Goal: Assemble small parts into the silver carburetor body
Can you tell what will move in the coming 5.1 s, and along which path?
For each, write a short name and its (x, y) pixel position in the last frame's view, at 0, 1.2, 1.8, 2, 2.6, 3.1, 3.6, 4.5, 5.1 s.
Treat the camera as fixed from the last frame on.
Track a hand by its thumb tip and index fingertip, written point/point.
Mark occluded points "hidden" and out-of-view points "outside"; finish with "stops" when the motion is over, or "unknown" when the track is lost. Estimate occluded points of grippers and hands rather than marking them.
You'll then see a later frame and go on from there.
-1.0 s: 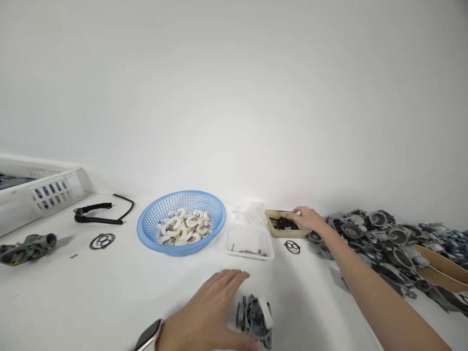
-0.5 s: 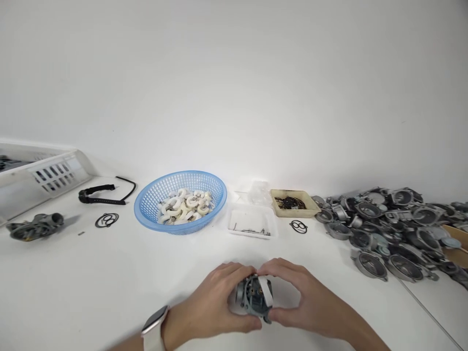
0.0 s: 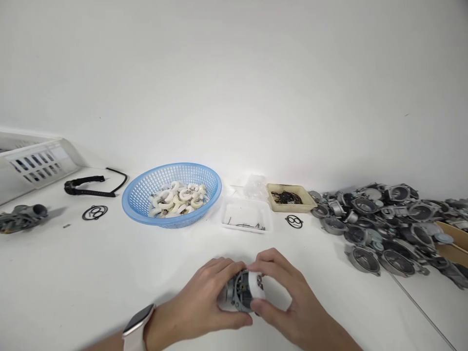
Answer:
white plastic float: (256, 286) (245, 286) (245, 289) (242, 290) (246, 290) (247, 289) (246, 290) stops
left hand: (246, 321)/(249, 274) (237, 327)/(227, 292) (237, 324)/(246, 277) (237, 329)/(245, 277) (241, 316)/(242, 276) (240, 318)/(241, 279) (235, 319)/(242, 277) (242, 321)/(243, 275) (242, 320)/(243, 276)
right hand: (256, 297)/(247, 269) (271, 303)/(254, 262) (260, 281)/(251, 251) (248, 217)/(245, 220) (230, 224)/(231, 219) (227, 226)/(228, 222) (233, 228)/(235, 224) (236, 231)/(237, 227) (236, 230)/(237, 226)

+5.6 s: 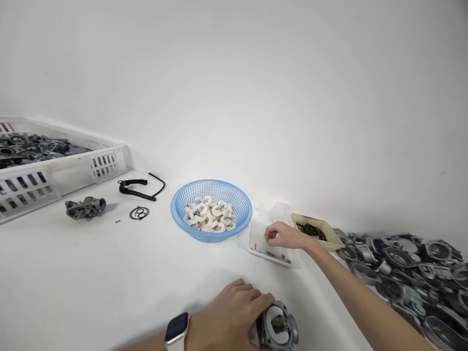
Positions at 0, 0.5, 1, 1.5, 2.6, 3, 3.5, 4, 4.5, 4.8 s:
small metal pin: hidden (291, 308) (290, 307) (293, 308) (290, 313) (291, 317) stops
left hand: outside/(275, 304) (276, 350)/(283, 309) (279, 341)/(290, 315) (282, 337)/(287, 314) (284, 339)/(286, 315) (286, 344)/(285, 314) (280, 339)/(284, 311) (278, 346)/(286, 308) (268, 350)/(284, 305) (271, 349)/(286, 306)
right hand: (262, 243)/(265, 242) (294, 303)/(289, 308) (293, 302)/(289, 303) (292, 302)/(288, 302) (292, 306)/(289, 307) (298, 341)/(288, 308) (297, 340)/(292, 317) stops

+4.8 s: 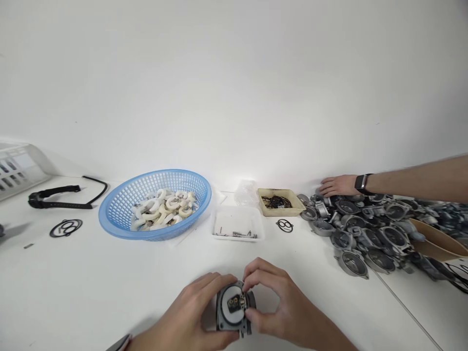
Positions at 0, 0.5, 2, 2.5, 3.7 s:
left hand: (229, 335)/(243, 287) (228, 342)/(239, 288) (229, 334)/(238, 290) (229, 341)/(239, 290) (214, 281)/(222, 275)
right hand: (255, 315)/(246, 299) (260, 318)/(250, 294) (259, 312)/(250, 304) (258, 311)/(251, 307) (233, 342)/(224, 286)

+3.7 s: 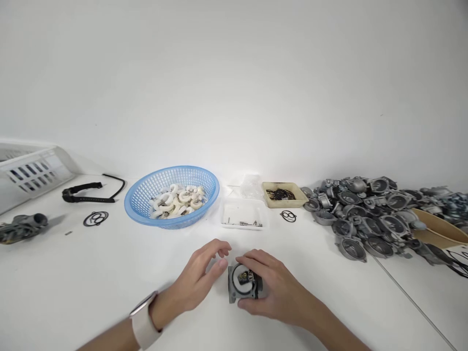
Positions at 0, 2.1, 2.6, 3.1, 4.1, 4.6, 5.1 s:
silver carburetor body: (23, 228) (23, 228) (53, 249) (103, 283) (229, 285) (227, 282) (226, 279)
white plastic float: hidden hidden hidden hidden hidden (183, 192) (238, 245)

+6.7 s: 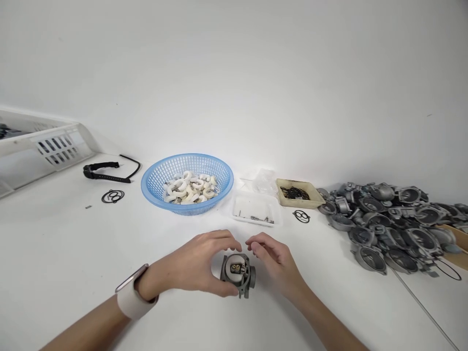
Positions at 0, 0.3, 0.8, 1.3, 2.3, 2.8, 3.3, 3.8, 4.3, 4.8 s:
small metal pin: hidden hidden hidden hidden hidden hidden (248, 229) (245, 259) stops
left hand: (234, 292)/(242, 259) (238, 285)/(239, 265) (238, 292)/(237, 263) (241, 295)/(238, 261) (240, 295)/(238, 263) (239, 293)/(238, 263) (240, 292)/(236, 266) stops
right hand: (253, 241)/(246, 247) (253, 242)/(246, 250) (256, 211)/(260, 211) (237, 215)/(238, 211) (236, 216)/(238, 213) (233, 213)/(237, 209) (242, 228)/(247, 230) (248, 260)/(248, 261) stops

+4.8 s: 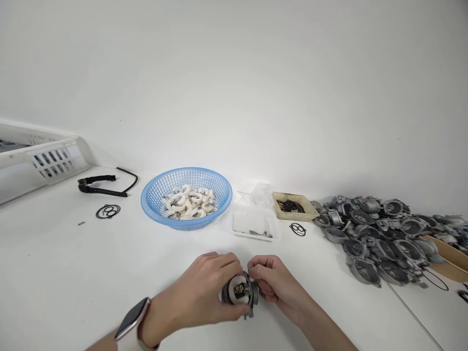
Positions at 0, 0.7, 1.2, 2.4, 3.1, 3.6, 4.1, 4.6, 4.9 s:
small metal pin: (248, 275) (248, 278) (247, 279) (251, 279) (249, 277) (248, 280) (248, 285) stops
left hand: (239, 306)/(240, 285) (240, 304)/(240, 285) (240, 304)/(243, 285) (241, 302)/(245, 287) (239, 298)/(241, 283) (240, 298)/(238, 285) (236, 312)/(239, 286) (233, 308)/(238, 286) (240, 319)/(241, 284)
right hand: (250, 274)/(251, 275) (250, 280)/(251, 277) (250, 282)/(247, 280) (251, 271)/(252, 280) (249, 267)/(243, 275) (251, 281)/(247, 276) (254, 300)/(247, 278) stops

